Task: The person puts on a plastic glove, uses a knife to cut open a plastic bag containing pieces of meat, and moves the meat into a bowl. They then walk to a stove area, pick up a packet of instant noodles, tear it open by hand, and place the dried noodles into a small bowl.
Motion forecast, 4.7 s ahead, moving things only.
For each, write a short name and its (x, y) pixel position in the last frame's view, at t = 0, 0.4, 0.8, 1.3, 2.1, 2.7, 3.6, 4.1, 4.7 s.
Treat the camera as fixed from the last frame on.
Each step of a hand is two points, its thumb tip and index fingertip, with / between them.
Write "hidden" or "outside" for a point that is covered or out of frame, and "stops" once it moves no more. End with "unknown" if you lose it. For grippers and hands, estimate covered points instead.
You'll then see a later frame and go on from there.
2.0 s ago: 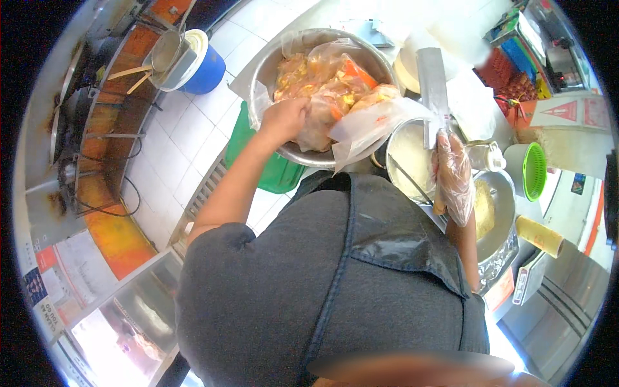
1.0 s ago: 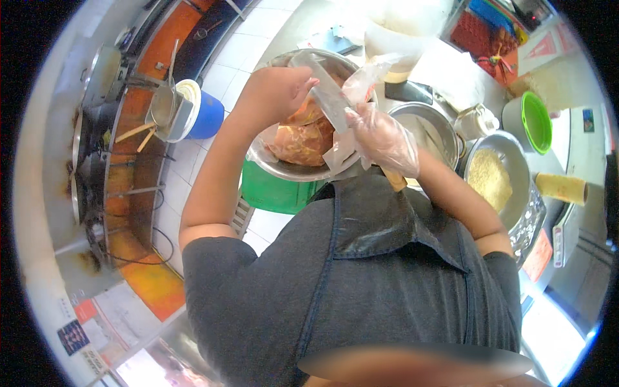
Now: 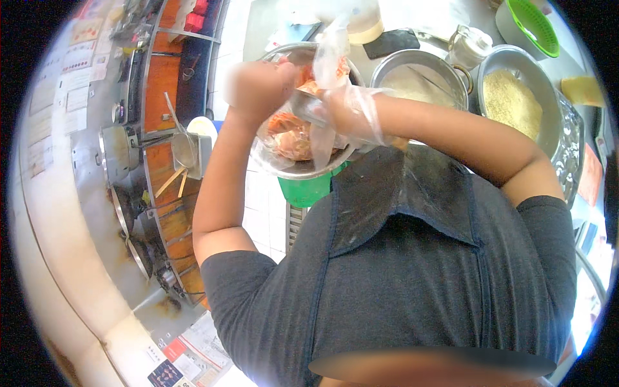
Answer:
large knife with wooden handle: (324, 111) (324, 114) (315, 114) (336, 97) (306, 101) (318, 114) (323, 107) (345, 125) (340, 82)
clear bag of meat with orange label: (288, 126) (292, 124) (286, 122) (280, 102) (292, 121) (298, 99) (294, 104) (297, 120) (278, 105)
left hand: (293, 68)/(283, 81) (299, 61)/(291, 77) (286, 46)/(278, 63) (258, 72)/(237, 79) (273, 87)/(258, 97) (293, 70)/(286, 81) (289, 52)/(282, 63) (322, 63)/(313, 70) (261, 69)/(257, 97)
right hand: (324, 133)/(318, 125) (319, 139)/(318, 131) (314, 139)/(316, 121) (344, 104)/(351, 102) (318, 109)/(320, 106) (306, 113)/(305, 101) (320, 121)/(325, 106) (315, 105)/(320, 99) (338, 88)/(345, 81)

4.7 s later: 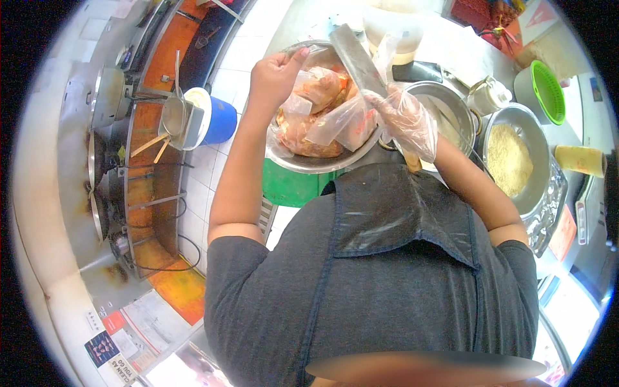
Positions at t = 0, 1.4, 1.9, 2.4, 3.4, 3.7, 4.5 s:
large knife with wooden handle: (372, 89) (346, 89) (343, 87) (362, 89) (325, 87) (324, 87) (334, 84)
clear bag of meat with orange label: (317, 87) (272, 92) stops
clear bag of marinated meat: (350, 111) (322, 109) (327, 109) (326, 110) (311, 114) (309, 113) (313, 109)
left hand: (306, 50)/(289, 75) (332, 139)/(323, 124) (333, 143)/(323, 131) (326, 139)/(322, 129) (317, 123)/(320, 124) (309, 123)/(315, 123) (324, 126)/(324, 128)
right hand: (371, 93)/(375, 90) (339, 84)/(350, 97) (386, 64)/(361, 106) (358, 98)/(369, 88) (318, 121)/(321, 101) (328, 124)/(323, 117) (340, 127)/(338, 117)

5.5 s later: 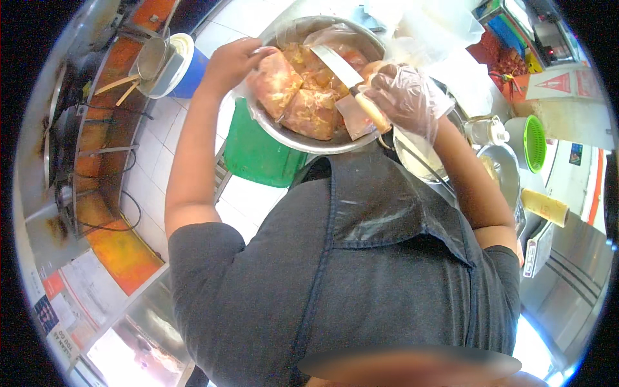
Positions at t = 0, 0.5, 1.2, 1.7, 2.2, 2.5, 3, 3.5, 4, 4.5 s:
large knife with wooden handle: (353, 84) (340, 88) (390, 88) (395, 102) (381, 95) (378, 97) (372, 109) (344, 102) (319, 113) (318, 134)
clear bag of marinated meat: (274, 83) (301, 56) (288, 104) (301, 98) (285, 107) (285, 103) (312, 103) (312, 118) (309, 125) (305, 124)
left hand: (273, 51)/(256, 54) (303, 49)/(293, 34) (257, 76)/(268, 88) (277, 69)/(278, 85) (243, 93)/(245, 79) (250, 81)/(243, 84) (307, 95)/(315, 96) (295, 112)/(280, 101) (303, 129)/(303, 120) (313, 104)/(300, 108)
right hand: (378, 100)/(370, 90) (339, 124)/(357, 114) (401, 118)/(399, 122) (417, 139)/(414, 131) (407, 123)/(400, 115) (403, 120)/(393, 117) (389, 119)/(392, 136) (355, 106)/(359, 117) (323, 126)/(335, 124) (323, 145)/(327, 141)

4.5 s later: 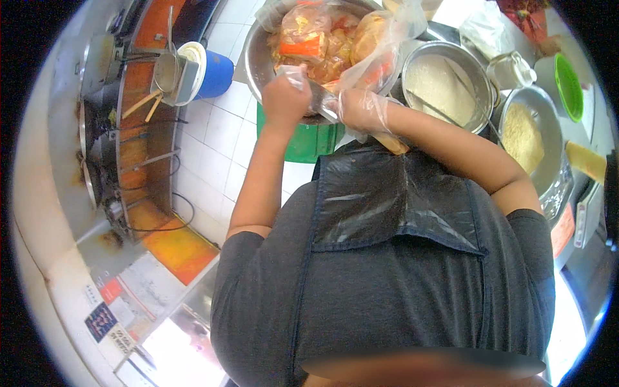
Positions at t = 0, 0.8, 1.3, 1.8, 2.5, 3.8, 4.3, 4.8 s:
large knife with wooden handle: (329, 104) (350, 99) (339, 100) (345, 103) (334, 101) (335, 89) (333, 55) (309, 65)
clear bag of marinated meat: (311, 97) (303, 89) (304, 85) (321, 101) (326, 102) (319, 99) (313, 104) (311, 103)
left hand: (313, 76)/(303, 83) (277, 61)/(281, 69) (276, 79)/(275, 48) (313, 110)/(309, 97) (323, 91)/(311, 107) (290, 91)/(297, 101) (282, 109)/(284, 118) (277, 143)/(269, 142)
right hand: (335, 114)/(340, 110) (352, 97)/(361, 114) (343, 96)/(350, 109) (351, 99)/(359, 105) (338, 105)/(345, 110) (345, 92)/(348, 88) (341, 64)/(347, 56) (389, 81)/(382, 71)

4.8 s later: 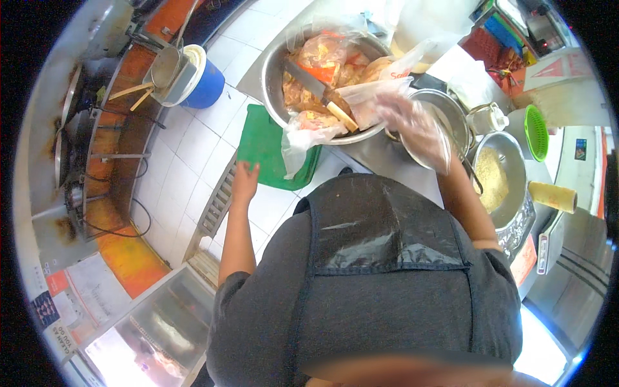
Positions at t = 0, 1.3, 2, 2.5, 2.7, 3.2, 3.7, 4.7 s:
left hand: (257, 166)/(248, 165) (336, 259)/(325, 230) (247, 212)/(240, 208) (360, 211)/(349, 201) (375, 197)/(368, 186) (397, 218)/(386, 193) (353, 188)/(342, 183) (288, 280)/(278, 274)
right hand: (388, 112)/(380, 104) (307, 188)/(302, 148) (243, 195)/(238, 196) (352, 200)/(333, 188) (367, 202)/(356, 186) (407, 218)/(392, 202) (418, 240)/(414, 209) (500, 169)/(511, 153)

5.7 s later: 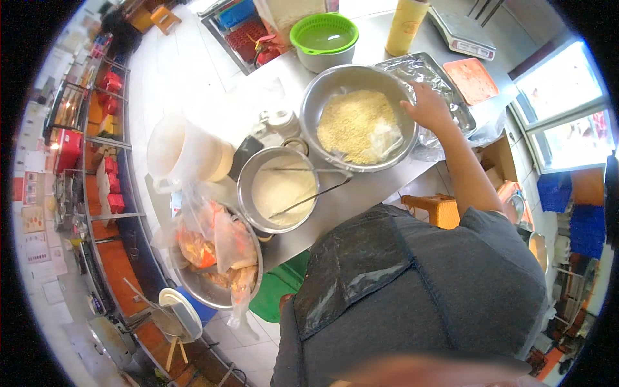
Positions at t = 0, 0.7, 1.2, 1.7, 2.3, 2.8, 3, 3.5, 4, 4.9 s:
foil-lined metal tray: (430, 92) (430, 92) (424, 101) (423, 104) (423, 99) stops
pink cloth: hidden hidden hidden hidden (441, 67) (441, 67) (445, 75) (498, 56) (451, 178) (425, 140)
left hand: (296, 295)/(292, 295) (324, 293)/(317, 294) (322, 296)/(315, 295) (316, 298)/(309, 297) (313, 298)/(306, 297) (316, 295)/(310, 295) (317, 297)/(312, 297) (330, 285)/(324, 285) (402, 165)/(387, 141) (303, 291)/(325, 224)
right hand: (400, 108)/(404, 89) (417, 138)/(417, 114) (455, 96)/(463, 92) (455, 98)/(453, 95) (444, 104)/(442, 98) (426, 86)/(422, 77) (429, 82)/(427, 84) (499, 53)/(491, 45) (386, 232)/(353, 212) (370, 94)/(354, 97)

